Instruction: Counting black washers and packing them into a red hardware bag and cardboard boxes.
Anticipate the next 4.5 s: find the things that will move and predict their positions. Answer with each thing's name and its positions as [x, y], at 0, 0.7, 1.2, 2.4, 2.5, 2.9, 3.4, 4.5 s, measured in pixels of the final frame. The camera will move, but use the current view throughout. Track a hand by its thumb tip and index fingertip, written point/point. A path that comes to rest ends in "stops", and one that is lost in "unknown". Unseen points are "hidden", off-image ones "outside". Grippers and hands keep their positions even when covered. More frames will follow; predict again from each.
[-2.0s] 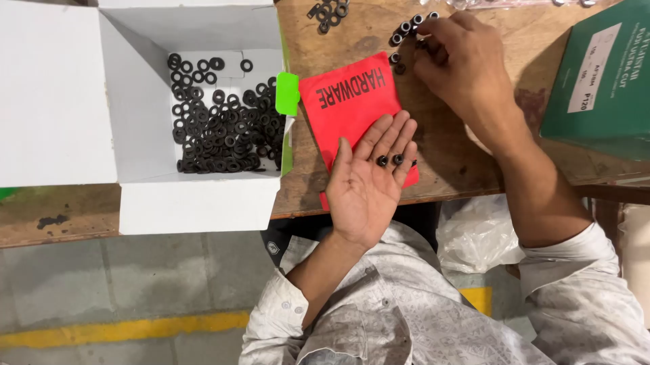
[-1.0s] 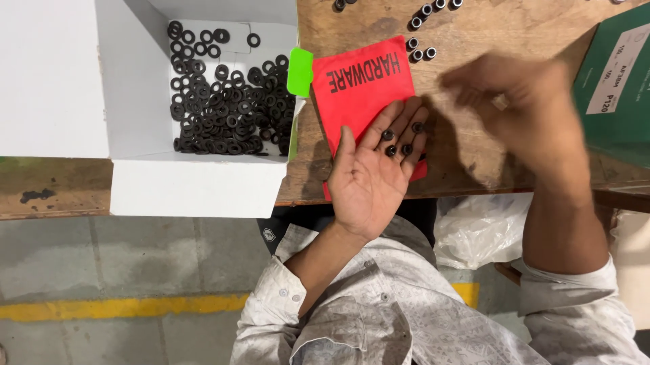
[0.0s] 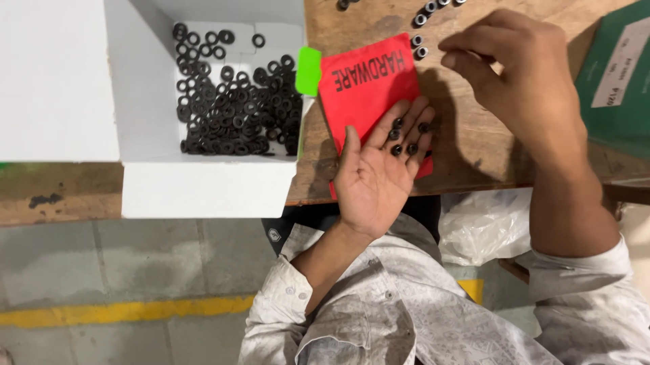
bunch of black nuts: [404, 149] [405, 148] [409, 147] [396, 84] [390, 83] [391, 82] stops
pair of black nuts: [408, 131] [410, 130] [414, 128] [414, 60] [408, 59] [410, 57] [396, 61] [400, 57]
black nut: [397, 123] [396, 122] [401, 120] [389, 56] [381, 56] [384, 54] [385, 50] [387, 48]
black nut: [420, 53] [421, 109] [422, 110] [411, 43] [404, 42] [406, 40] [405, 38] [409, 34]
pair of black nuts: [425, 13] [425, 13] [425, 13] [425, 13] [425, 13] [442, 14] [433, 62] [386, 92]
left hand: [348, 126]/[407, 101] [346, 125]/[404, 98] [349, 121]/[410, 97] [383, 60]/[401, 30] [380, 63]/[392, 26] [377, 67]/[395, 26] [351, 54]/[394, 24] [329, 48]/[397, 18]
right hand: [441, 63]/[442, 49] [423, 112]/[423, 92] [463, 53]/[469, 44] [476, 41]/[480, 38] [479, 41]/[483, 31] [452, 26]/outside [430, 79]/[430, 53] [421, 105]/[418, 81]

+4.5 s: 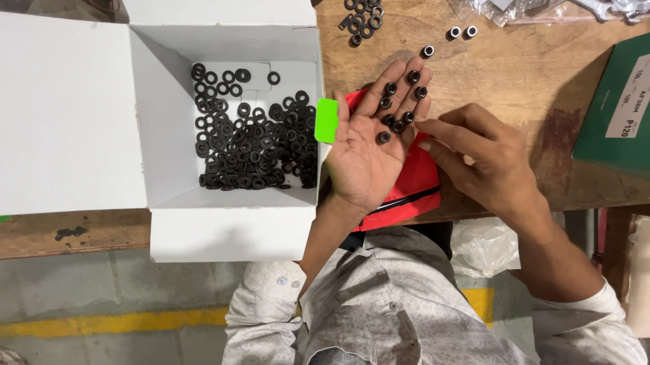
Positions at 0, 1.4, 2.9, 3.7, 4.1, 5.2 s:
red hardware bag: [406, 174] [406, 174] [406, 174] [392, 129] [441, 127] [477, 128]
bunch of black nuts: [398, 119] [398, 120] [404, 125] [495, 167] [482, 196] hidden
left hand: [332, 90]/[400, 59] [328, 89]/[403, 60] [361, 97]/[408, 106] [398, 184]/[400, 176] [442, 171]/[454, 155] [458, 126]/[466, 102]
right hand: [425, 144]/[423, 121] [429, 155]/[409, 117] [488, 117]/[476, 90] [538, 142]/[493, 134] [521, 173]/[489, 175] [565, 104]/[562, 78]

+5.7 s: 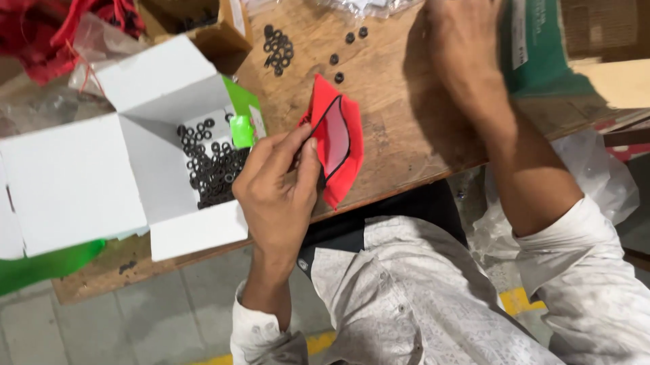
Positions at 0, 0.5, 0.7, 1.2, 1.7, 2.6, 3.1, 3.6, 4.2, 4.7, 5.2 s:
red hardware bag: [335, 139] [327, 141] [333, 140] [329, 138] [334, 134] [341, 126] [362, 123] stops
small silver wrench: hidden hidden [423, 41] [419, 62] [390, 155] hidden hidden hidden hidden hidden hidden
black washer: hidden hidden hidden hidden hidden hidden hidden hidden hidden [286, 53] [296, 118]
left hand: [309, 145]/[303, 126] [303, 147]/[295, 130] [306, 145]/[298, 127] [304, 145]/[297, 127] [321, 148]/[318, 130] [346, 137]/[341, 119] [359, 170]/[359, 153] [337, 162]/[337, 150] [284, 124]/[286, 92] [277, 128]/[284, 91] [271, 132]/[286, 94]
right hand: [450, 10]/[441, 1] [456, 8]/outside [452, 70]/[455, 55] [433, 83]/[444, 79] [422, 159]/[422, 153] [399, 144]/[392, 129] [224, 184]/[174, 169] [256, 14]/[254, 13] [296, 62]/[285, 52] [292, 62]/[285, 53] [282, 75]/[261, 69]

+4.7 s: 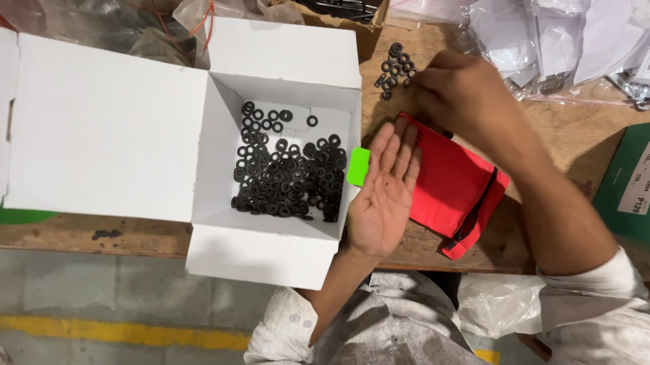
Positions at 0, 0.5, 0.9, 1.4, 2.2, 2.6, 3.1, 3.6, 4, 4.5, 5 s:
black washer: [414, 85] [397, 158] [398, 156] [399, 157] [399, 158] [401, 158] [400, 158] [398, 156] [402, 153] stops
black washer: hidden hidden hidden [394, 84] [387, 146] [389, 146] [389, 146] [386, 145] [391, 142] [393, 145] [396, 149]
black washer: hidden hidden hidden hidden hidden hidden [411, 77] [419, 93] [394, 175] stops
black washer: hidden hidden hidden hidden hidden hidden hidden hidden hidden [399, 148] [409, 135]
right hand: [415, 97]/[412, 84] [393, 101]/[376, 83] [406, 128]/[394, 116] [400, 97]/[398, 85] [410, 87]/[406, 74] [417, 94]/[413, 74] [414, 83]/[423, 74] [424, 91]/[426, 79] [406, 141]/[398, 127] [414, 158]/[405, 138] [420, 124]/[410, 113]

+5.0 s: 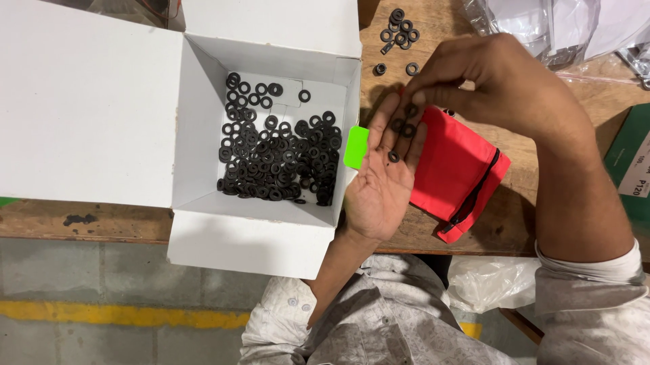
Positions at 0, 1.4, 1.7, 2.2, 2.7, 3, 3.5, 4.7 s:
black washer: [411, 69] [392, 111] [393, 112] [392, 110] [392, 110] [393, 110] [390, 109] hidden
black washer: hidden hidden hidden [418, 32] [379, 134] stops
black washer: hidden hidden hidden [409, 25] [409, 25] [409, 25] [406, 36] [378, 119]
left hand: [362, 136]/[394, 95] [359, 133]/[389, 92] [363, 133]/[392, 94] [359, 132]/[390, 93] [362, 139]/[386, 106] [360, 132]/[389, 92] [359, 132]/[388, 92] [356, 139]/[381, 102]
right hand: [425, 98]/[414, 85] [420, 59]/[412, 48] [417, 53]/[415, 30] [428, 37]/[424, 29] [394, 132]/[378, 119] [423, 53]/[420, 39] [416, 48]/[412, 38] [393, 115]/[380, 100]

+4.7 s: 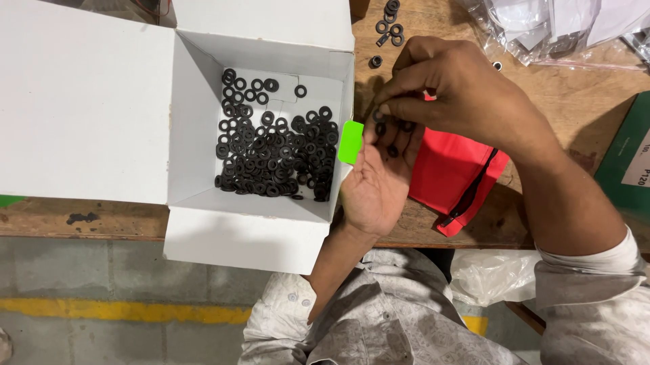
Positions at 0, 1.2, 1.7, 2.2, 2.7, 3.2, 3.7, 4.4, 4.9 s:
black washer: [406, 125] [404, 128] [410, 126] [412, 122] [414, 123] [415, 122] hidden hidden [522, 164]
black washer: hidden [394, 121] [400, 119] [401, 115] [403, 117] [407, 114] [408, 116] hidden hidden
black washer: hidden [407, 107] [414, 105] [417, 101] [419, 103] [425, 103] [425, 101] hidden hidden
black washer: hidden [391, 107] [398, 106] [400, 101] [402, 102] [408, 101] [405, 101] hidden hidden
black washer: [379, 115] [376, 118] [382, 116] [385, 112] [388, 114] [393, 111] [391, 110] hidden hidden
black washer: [397, 40] [403, 33] [408, 152] [411, 151] [412, 153] hidden hidden hidden hidden
left hand: [358, 136]/[383, 98] [359, 133]/[389, 90] [360, 128]/[398, 86] [357, 122]/[399, 81] [358, 123]/[402, 81] [365, 120]/[408, 81] [363, 119]/[407, 81] [446, 119]/[463, 133] [472, 145]/[483, 117]
right hand: [394, 111]/[380, 96] [411, 30]/[406, 27] [426, 157]/[420, 141] [437, 176]/[438, 151] [411, 190]/[415, 141] [399, 176]/[400, 121] [398, 158]/[413, 100] [488, 122]/[463, 113] [576, 137]/[526, 127]

